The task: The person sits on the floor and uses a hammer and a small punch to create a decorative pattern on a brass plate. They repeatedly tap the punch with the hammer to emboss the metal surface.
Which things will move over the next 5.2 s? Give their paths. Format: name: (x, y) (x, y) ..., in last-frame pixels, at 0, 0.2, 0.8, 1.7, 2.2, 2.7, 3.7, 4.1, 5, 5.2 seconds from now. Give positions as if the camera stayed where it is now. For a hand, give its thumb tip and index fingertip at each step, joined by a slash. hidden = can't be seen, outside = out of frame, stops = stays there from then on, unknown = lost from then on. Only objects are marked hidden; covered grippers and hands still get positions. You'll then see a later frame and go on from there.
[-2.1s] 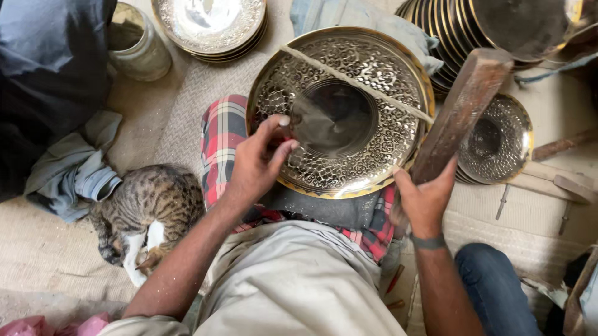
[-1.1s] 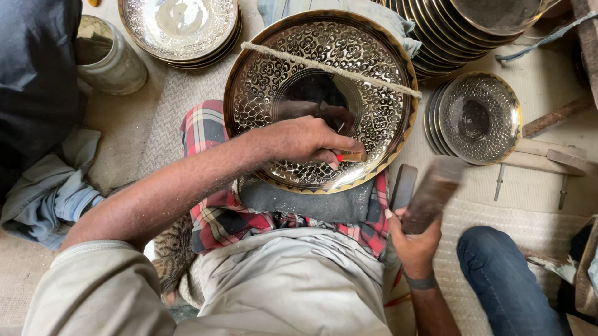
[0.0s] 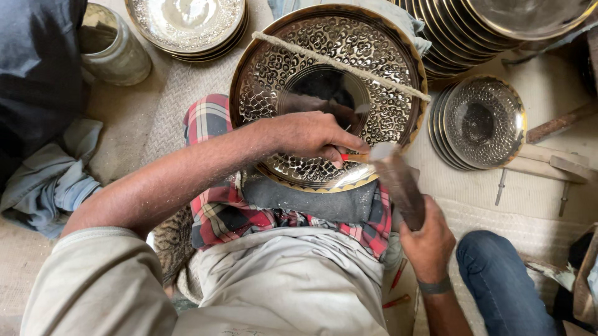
wooden bar mallet: (404, 194) (403, 193) (455, 191) (407, 191) (432, 185) (449, 180) (418, 183) (405, 179) stops
small punch with red band: (353, 158) (352, 158) (359, 152) (355, 155) (351, 140) (344, 151) (342, 154) (340, 149) (337, 154) (337, 152)
left hand: (342, 167)/(374, 150) (342, 166)/(371, 151) (346, 163)/(376, 142) (345, 164)/(377, 148) (347, 157)/(370, 131) (336, 165)/(360, 140) (332, 165)/(358, 143) (335, 162)/(356, 137) (330, 169)/(350, 139) (328, 169)/(350, 139)
right hand: (405, 218)/(432, 197) (403, 219)/(427, 197) (408, 211)/(434, 195) (410, 218)/(440, 196) (405, 220)/(430, 197) (410, 206)/(421, 191) (411, 212)/(430, 184) (408, 216)/(422, 184) (410, 206)/(425, 175) (408, 207)/(423, 179)

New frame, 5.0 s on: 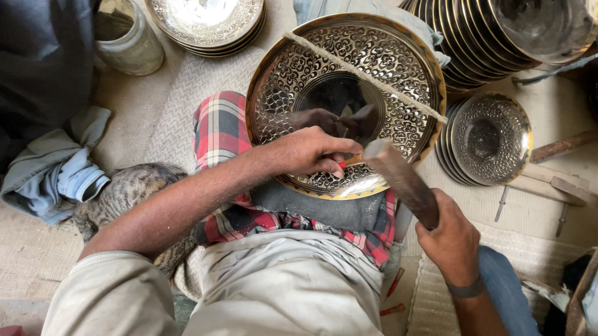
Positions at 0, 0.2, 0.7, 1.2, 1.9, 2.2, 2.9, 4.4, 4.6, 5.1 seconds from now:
wooden bar mallet: (409, 189) (413, 189) (402, 193) (432, 185) (420, 196) (402, 196) (433, 161) (426, 144) (429, 160) (427, 156)
small punch with red band: (349, 162) (349, 161) (345, 163) (348, 165) (347, 169) (346, 169) (332, 153) (335, 148) stops
left hand: (341, 177)/(362, 149) (339, 177)/(363, 149) (339, 173)/(363, 151) (337, 180)/(362, 156) (335, 176)/(361, 158) (335, 176)/(363, 158) (338, 168)/(336, 136) (343, 158)/(337, 132) stops
right hand: (414, 218)/(432, 190) (413, 219)/(429, 193) (416, 221)/(438, 191) (410, 221)/(429, 197) (408, 225)/(426, 197) (414, 228)/(433, 198) (392, 200)/(414, 180) (457, 180)/(455, 130) (457, 180)/(448, 133) (468, 202)/(467, 150)

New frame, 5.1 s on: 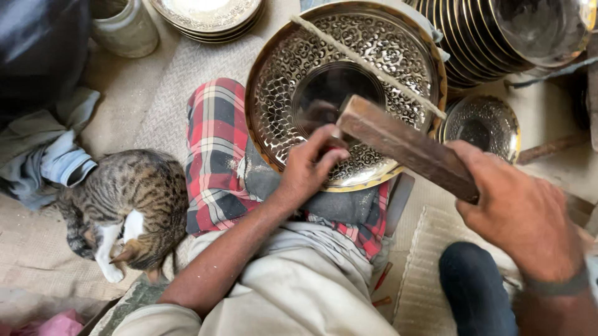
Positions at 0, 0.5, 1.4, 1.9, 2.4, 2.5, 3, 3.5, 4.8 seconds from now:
wooden bar mallet: (425, 159) (427, 220) (408, 218) (420, 214) (490, 169) (435, 171) (426, 177) (426, 183) (421, 174)
small punch with red band: (335, 143) (370, 170) (368, 172) (371, 165) (349, 152) (348, 151) (349, 153) (350, 153) (345, 156)
left hand: (344, 154)/(340, 129) (356, 180)/(389, 165) (352, 181)/(394, 171) (362, 174)/(391, 152) (346, 169)/(357, 139) (347, 168)/(358, 137) (348, 169)/(361, 139) (348, 170)/(362, 140) (344, 169)/(354, 138)
right hand: (462, 205)/(463, 154) (390, 238)/(417, 227) (404, 240)/(434, 224) (406, 242)/(431, 226) (424, 211)/(448, 174) (441, 210)/(452, 172) (442, 207)/(463, 166) (440, 212)/(465, 173) (442, 207)/(450, 164)

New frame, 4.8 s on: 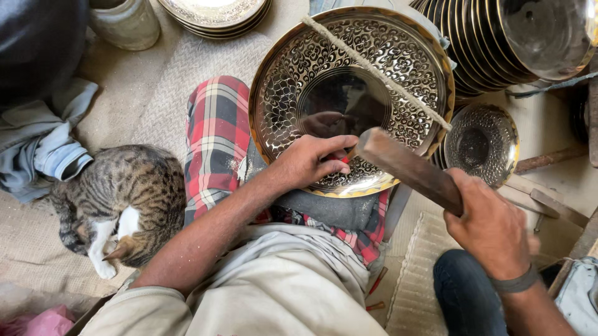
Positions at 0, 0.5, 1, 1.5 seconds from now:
wooden bar mallet: (422, 177) (421, 182) (512, 183) (423, 233)
small punch with red band: (348, 157) (349, 157) (350, 150) (363, 186)
left hand: (346, 170)/(358, 139) (345, 170)/(359, 140) (347, 170)/(359, 140) (347, 192)/(378, 181)
right hand: (441, 211)/(452, 169) (437, 216)/(457, 172) (438, 214)/(462, 184) (390, 248)/(418, 232)

